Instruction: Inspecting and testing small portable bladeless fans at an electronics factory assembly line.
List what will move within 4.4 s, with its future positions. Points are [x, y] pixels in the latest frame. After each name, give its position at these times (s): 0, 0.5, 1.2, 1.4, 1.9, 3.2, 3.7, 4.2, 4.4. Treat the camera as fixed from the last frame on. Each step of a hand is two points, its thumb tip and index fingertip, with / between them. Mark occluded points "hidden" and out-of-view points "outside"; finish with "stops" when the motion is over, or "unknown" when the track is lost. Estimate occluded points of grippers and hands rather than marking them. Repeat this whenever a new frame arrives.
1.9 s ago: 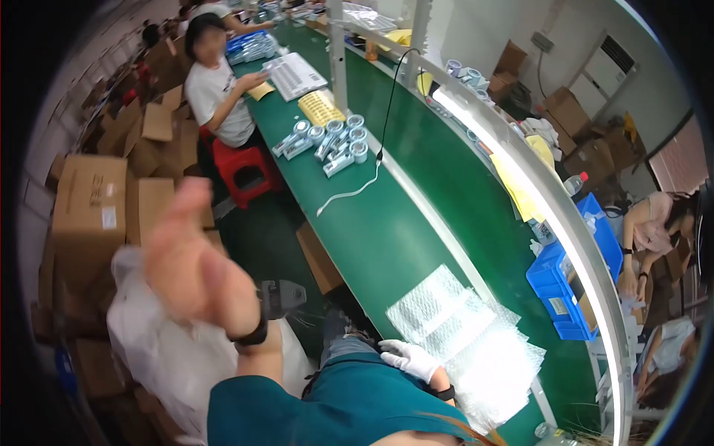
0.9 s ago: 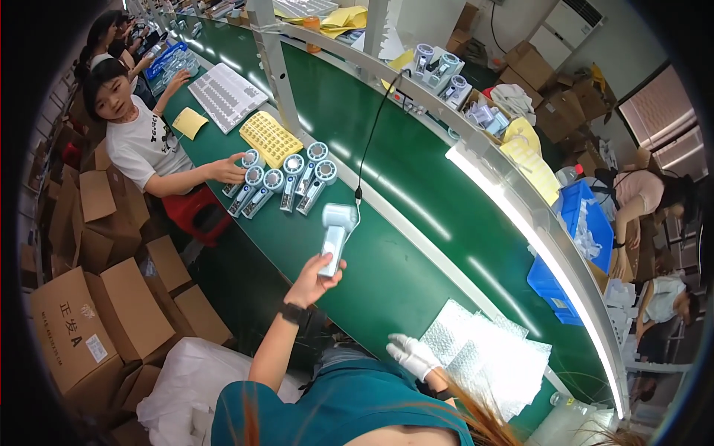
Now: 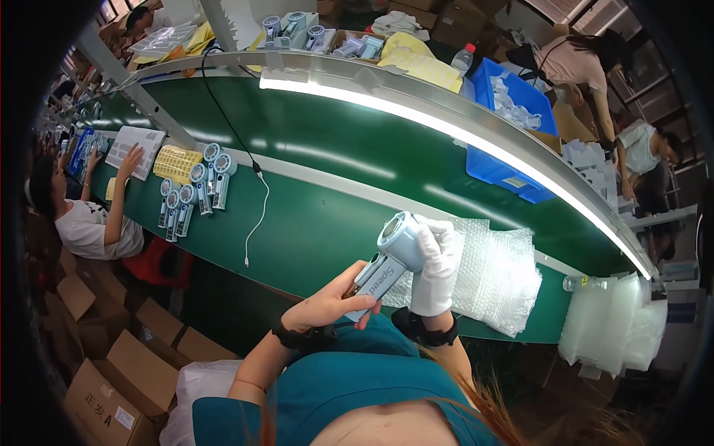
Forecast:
light blue handheld fan: [386, 263] [387, 269] [408, 283] [407, 284] [262, 278] [150, 201] [146, 200] [164, 178] [152, 166]
black and white charging cable: [261, 178] [261, 178] [261, 178] [261, 178] [261, 178] [261, 178] [251, 202] [201, 187] [203, 187]
left hand: [373, 295]/[383, 279] [378, 293]/[373, 264] [406, 304]/[391, 281] [401, 282]/[408, 291] [250, 269]/[284, 274] [166, 203]/[189, 210] [168, 200]/[189, 205] [187, 179]/[209, 187] [179, 173]/[204, 177]
right hand: [415, 234]/[421, 222] [405, 245]/[407, 228] [431, 247]/[414, 240] [438, 246]/[416, 238] [343, 261]/[334, 253] [258, 266]/[261, 261] [230, 225]/[229, 236] [193, 215]/[198, 225] [192, 208]/[197, 223]

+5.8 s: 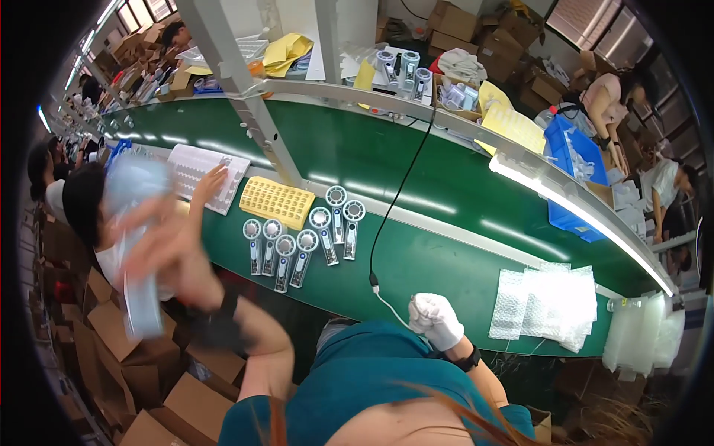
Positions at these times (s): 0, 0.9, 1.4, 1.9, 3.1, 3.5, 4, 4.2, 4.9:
light blue handheld fan: [138, 234] [162, 407] [380, 273] [459, 254] stops
light blue handheld fan: [351, 226] [351, 226] [351, 226] [351, 226] [380, 237] [377, 229] [153, 224] [151, 379] [397, 244]
black and white charging cable: [377, 292] [416, 272] [453, 286] [461, 282] [420, 271] [394, 217] [387, 291] [422, 282] [446, 283]
left hand: [127, 242]/[141, 193] [126, 427]/[131, 393] [392, 273]/[376, 265] [409, 236]/[390, 216] [373, 233]/[385, 235] [368, 248]/[358, 224] [152, 227]/[155, 206] [85, 335]/[89, 346] [400, 248]/[397, 252]
right hand: [422, 301]/[422, 313] [434, 294]/[429, 304] [508, 310]/[494, 321] [511, 304]/[497, 316] [392, 283]/[391, 285] [404, 274]/[399, 287] [426, 306]/[422, 322] [438, 300]/[435, 316] [492, 313]/[480, 328]

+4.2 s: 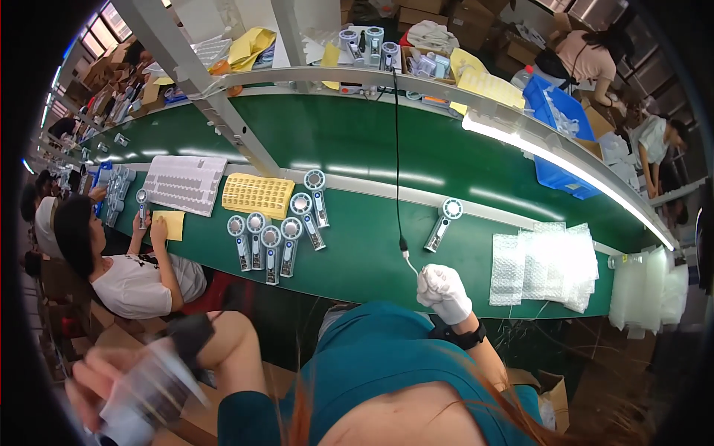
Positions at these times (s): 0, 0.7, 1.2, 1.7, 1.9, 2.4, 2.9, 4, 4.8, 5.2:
light blue handheld fan: [145, 396] [378, 222] [427, 217] stops
light blue handheld fan: [318, 195] [318, 195] [318, 195] [363, 210] [372, 220] [361, 217] [386, 211] [375, 225] [145, 238] outside
black and white charging cable: [406, 255] [430, 255] [425, 252] [405, 239] [401, 238] [405, 252] [386, 130] [385, 136] [366, 271] [403, 255]
left hand: [80, 364]/[85, 373] [383, 224]/[381, 230] [331, 188]/[308, 170] [365, 187]/[378, 187] [374, 191]/[386, 198] [339, 193]/[356, 187] [396, 228]/[340, 155] [389, 264]/[325, 172] [146, 250]/[159, 207] unknown
right hand: [425, 272]/[425, 289] [485, 279]/[475, 296] [477, 277]/[469, 293] [420, 259]/[416, 274] [393, 260]/[394, 266] [393, 267]/[394, 281] [406, 265]/[398, 280] [400, 281]/[391, 297] [426, 291]/[425, 308] [429, 275]/[432, 295]

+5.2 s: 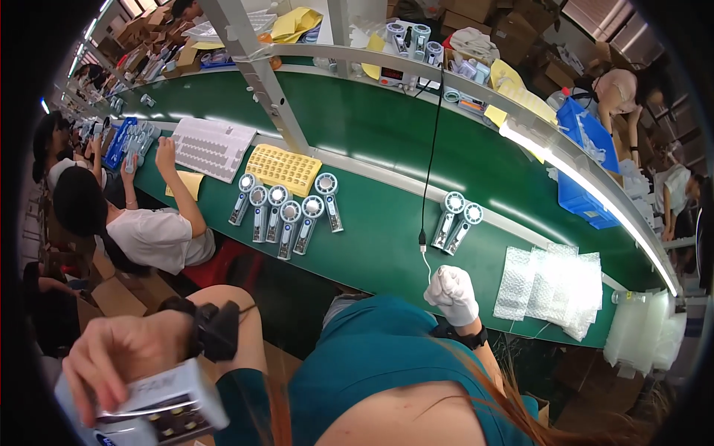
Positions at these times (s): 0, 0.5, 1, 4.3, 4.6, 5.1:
light blue handheld fan: [139, 410] [136, 392] [132, 368] [131, 403] [111, 416] outside
black and white charging cable: [423, 249] [407, 246] [408, 246] [406, 241] [404, 244] [390, 242]
right hand: [445, 273]/[444, 293] [447, 265]/[442, 286] [447, 266]/[445, 285] [432, 257]/[425, 274] [433, 257]/[426, 271] [413, 249]/[411, 263]

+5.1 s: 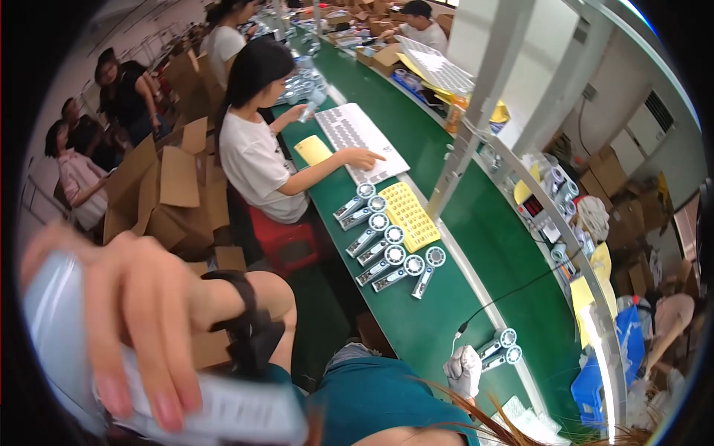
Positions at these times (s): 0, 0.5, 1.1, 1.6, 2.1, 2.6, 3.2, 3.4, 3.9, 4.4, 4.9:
light blue handheld fan: [139, 379] [167, 279] [467, 321] [494, 334] stops
light blue handheld fan: [428, 271] [428, 271] [428, 271] [428, 271] [473, 288] [493, 302] [520, 312] [522, 315] [541, 336] [232, 300] [465, 295]
black and white charging cable: [457, 336] [452, 336] [508, 406] [474, 369] [482, 341] [512, 311] [542, 272] [544, 279] [502, 299] [490, 365] [481, 363]
left hand: [107, 406]/[53, 291] [177, 276]/[226, 198] [468, 317]/[463, 323] [459, 287]/[450, 274] [481, 269]/[480, 277] [506, 287]/[500, 289] [498, 337]/[511, 262] [498, 341]/[509, 260] [477, 301]/[469, 232] [202, 187]/[242, 198] [460, 296]/[458, 300]
right hand: [470, 351]/[458, 360] [462, 346]/[452, 357] outside [526, 423]/[506, 428] [474, 348]/[464, 355] [474, 351]/[463, 362] [470, 358]/[455, 367] [471, 362]/[454, 369] [469, 383]/[453, 391] [493, 392]/[479, 402] [500, 405]/[486, 418]

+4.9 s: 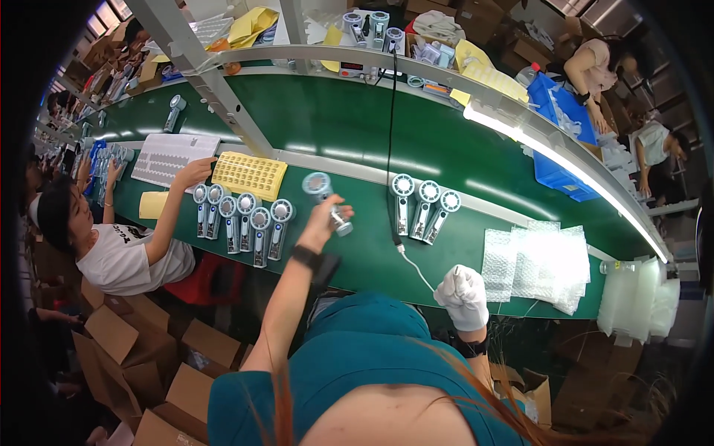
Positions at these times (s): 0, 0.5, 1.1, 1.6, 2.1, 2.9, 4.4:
light blue handheld fan: [327, 202] [382, 197] stops
light blue handheld fan: [279, 226] [279, 226] [347, 216] [360, 214] [370, 208] [138, 262] [352, 197]
black and white charging cable: [400, 249] [391, 250] [378, 234] [387, 219] [377, 112] [361, 263] [432, 285]
left hand: [340, 197]/[345, 200] [299, 228]/[276, 221] [340, 210]/[359, 213] [348, 205]/[376, 210] [381, 237]/[371, 198] [141, 260]/[132, 211] [361, 196]/[359, 207]
right hand: [459, 273]/[458, 294] [453, 270]/[450, 289] [361, 264]/[363, 269] [379, 260]/[380, 266] [385, 268]/[377, 284] [401, 309]/[400, 315] [447, 281]/[431, 297]

